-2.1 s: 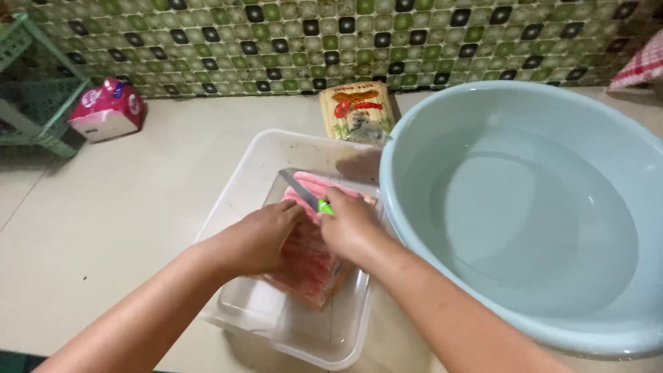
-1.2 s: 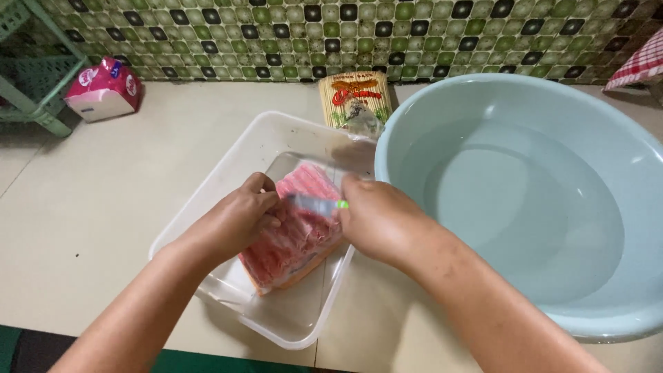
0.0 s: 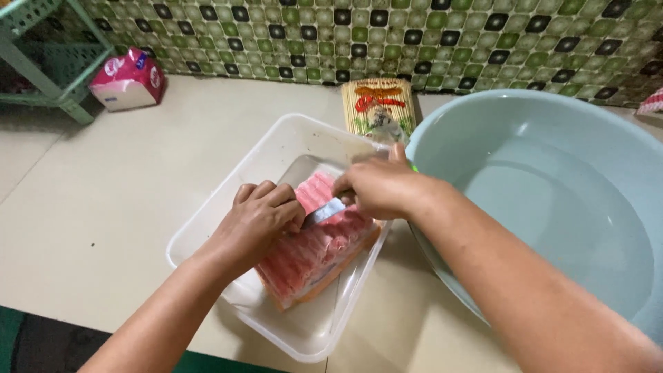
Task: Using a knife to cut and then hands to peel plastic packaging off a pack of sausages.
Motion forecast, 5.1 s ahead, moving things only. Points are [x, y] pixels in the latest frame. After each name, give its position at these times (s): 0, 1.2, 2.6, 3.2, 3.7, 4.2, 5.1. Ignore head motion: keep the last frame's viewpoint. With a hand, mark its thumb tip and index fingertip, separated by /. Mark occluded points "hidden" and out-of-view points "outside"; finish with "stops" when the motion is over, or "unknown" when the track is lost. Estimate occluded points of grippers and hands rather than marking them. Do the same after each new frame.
green-handled knife: [340, 204] [317, 234] [331, 233] [326, 220] [331, 225] [358, 184] [383, 165]
plastic-wrapped pack of pink sausages: [315, 240] [307, 235] [306, 216] [302, 220] [303, 221] [298, 225] [307, 168]
left hand: [290, 219]/[294, 222] [287, 229]/[297, 227] [296, 230]/[294, 226] [311, 251]/[304, 230] [325, 252]/[308, 242] [289, 237]/[282, 216] [269, 158]/[260, 158]
right hand: [365, 197]/[340, 207] [358, 273]/[342, 267] [365, 270]/[352, 263] [357, 251]/[345, 245] [348, 242]/[347, 242] [362, 199]/[367, 190] [334, 189]/[371, 161]

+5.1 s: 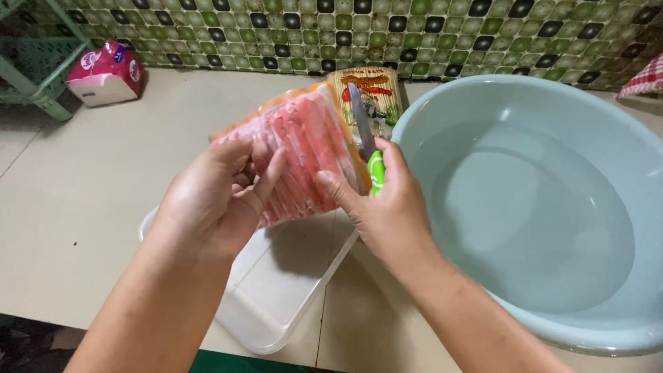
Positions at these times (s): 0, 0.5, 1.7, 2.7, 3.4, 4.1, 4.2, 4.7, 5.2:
green-handled knife: [371, 151] [334, 191] [304, 210] [302, 203] [299, 200] [297, 199] [299, 200] [305, 202] [297, 188]
plastic-wrapped pack of pink sausages: [293, 155] [261, 176] [259, 179] [257, 176] [257, 174] [255, 175] [256, 173] [260, 179] [257, 184]
left hand: [254, 146]/[245, 146] [240, 151]/[251, 150] [283, 239]/[250, 171] [271, 237]/[255, 187] [272, 233]/[250, 188] [275, 225]/[268, 188] [276, 215]/[263, 190] [271, 194]/[232, 156] [283, 227]/[226, 166]
right hand: [322, 176]/[358, 148] [339, 211]/[332, 190] [355, 247]/[339, 257] [338, 227]/[337, 243] [333, 223]/[329, 234] [333, 217]/[331, 236] [335, 221]/[333, 240] [336, 221]/[335, 242] [325, 203]/[326, 192]

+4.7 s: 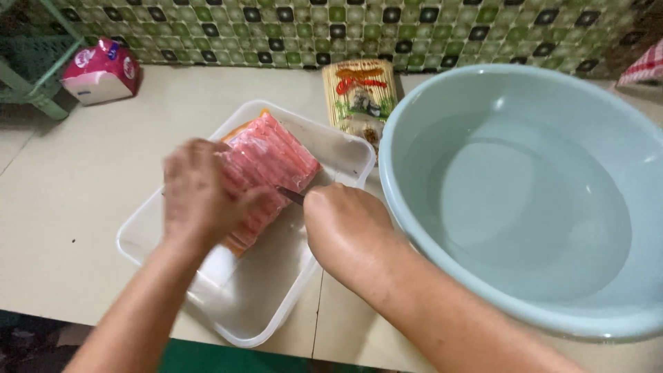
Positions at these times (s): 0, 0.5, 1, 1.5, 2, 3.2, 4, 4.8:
green-handled knife: [297, 198] [288, 184] [327, 157] [299, 183] [276, 166] hidden [357, 180] [410, 196]
plastic-wrapped pack of pink sausages: [254, 176] [251, 181] [257, 196] [207, 174] [138, 154] [316, 223] [322, 234] [345, 260]
clear plastic container: [249, 221] [249, 221] [249, 221] [245, 216] [175, 167] [165, 166] stops
left hand: [265, 191]/[225, 153] [278, 223]/[220, 164] [287, 231]/[214, 149] [202, 181]/[193, 191] [144, 157]/[130, 165] [307, 244]/[283, 190] [320, 270]/[295, 208] [319, 315]/[346, 229]
right hand: [329, 216]/[328, 237] [317, 198]/[319, 187] [351, 194]/[350, 173] [333, 216]/[322, 222] [291, 187]/[288, 167] [375, 223]/[379, 234] [414, 230]/[399, 220] [359, 281]/[345, 261]

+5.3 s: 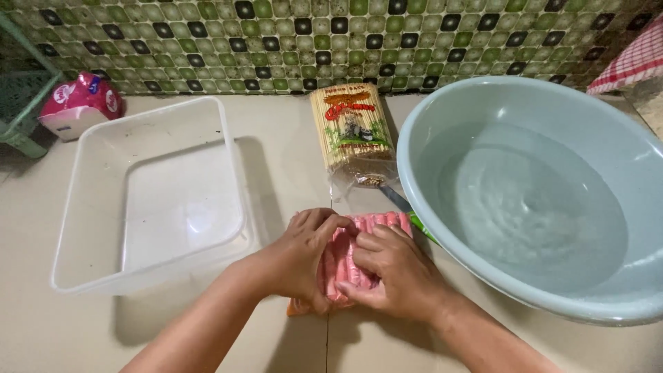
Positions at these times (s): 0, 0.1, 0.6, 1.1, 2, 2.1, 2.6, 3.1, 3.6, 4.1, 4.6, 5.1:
left hand: [327, 311]/[350, 228] [324, 310]/[352, 232] [331, 313]/[352, 234] [359, 302]/[361, 260] [362, 304]/[358, 267] [371, 309]/[364, 264] [380, 291]/[354, 269] [364, 262]/[349, 264] [332, 245]/[337, 214] [333, 228]/[341, 221] [338, 215]/[338, 219] [351, 221]/[337, 216]
right hand: [338, 280]/[372, 278] [334, 297]/[377, 284] [337, 300]/[380, 283] [352, 289]/[378, 291] [356, 265]/[385, 285] [356, 267]/[385, 286] [363, 258]/[386, 269] [367, 238]/[388, 265] [364, 242]/[367, 233] [371, 225]/[368, 221] [364, 213]/[359, 223] [361, 211]/[364, 215]

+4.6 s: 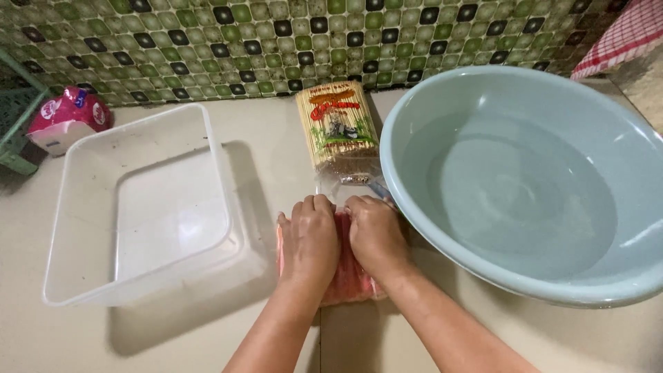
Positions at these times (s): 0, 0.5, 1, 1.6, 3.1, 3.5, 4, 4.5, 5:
green-handled knife: [385, 196] hidden hidden [390, 197] [430, 254] [429, 255] [409, 253] [366, 244] [366, 250]
plastic-wrapped pack of pink sausages: [342, 255] [342, 254] [343, 252] [334, 246] [316, 225] [327, 226] [316, 248] stops
left hand: [326, 212]/[326, 216] [337, 218]/[324, 213] [325, 238]/[310, 215] [314, 229]/[312, 205] [382, 237]/[339, 214] [395, 249]/[354, 230] [326, 253]/[314, 259] [330, 241]/[327, 250] [328, 245]/[324, 251]
right hand: [352, 209]/[347, 219] [348, 207]/[352, 211] [363, 194]/[366, 183] [383, 228]/[385, 193] [442, 275]/[441, 268] [439, 269]/[443, 265] [417, 266]/[415, 263] [367, 247]/[380, 255] [363, 256]/[373, 261]

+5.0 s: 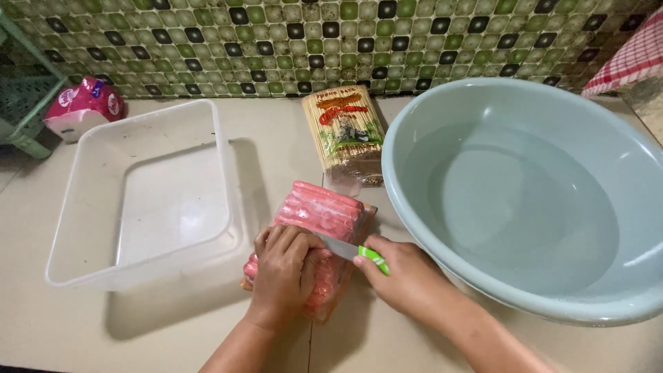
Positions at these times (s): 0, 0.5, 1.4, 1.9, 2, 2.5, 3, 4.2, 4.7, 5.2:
green-handled knife: [356, 253] [353, 256] [365, 274] [353, 292] [342, 282] [348, 296] [379, 289] [386, 290] [390, 292] [410, 285]
plastic-wrapped pack of pink sausages: [309, 247] [309, 246] [307, 240] [307, 240] [309, 239] [309, 240] [310, 243] [312, 243] [319, 244] [325, 239]
left hand: [322, 246]/[319, 252] [321, 248]/[319, 254] [315, 246]/[319, 256] [305, 248]/[309, 256] [305, 251]/[310, 257] [305, 247]/[306, 251] [323, 324]/[312, 281] [304, 314]/[299, 254] [341, 309]/[315, 261] [357, 233]/[333, 234]
right hand: [357, 260]/[367, 266] [354, 265]/[370, 272] [367, 286]/[383, 291] [352, 302]/[366, 306] [341, 292]/[340, 289] [343, 305]/[368, 317] [375, 298]/[390, 315] [384, 298]/[391, 315] [387, 301]/[402, 321] [406, 292]/[413, 315]

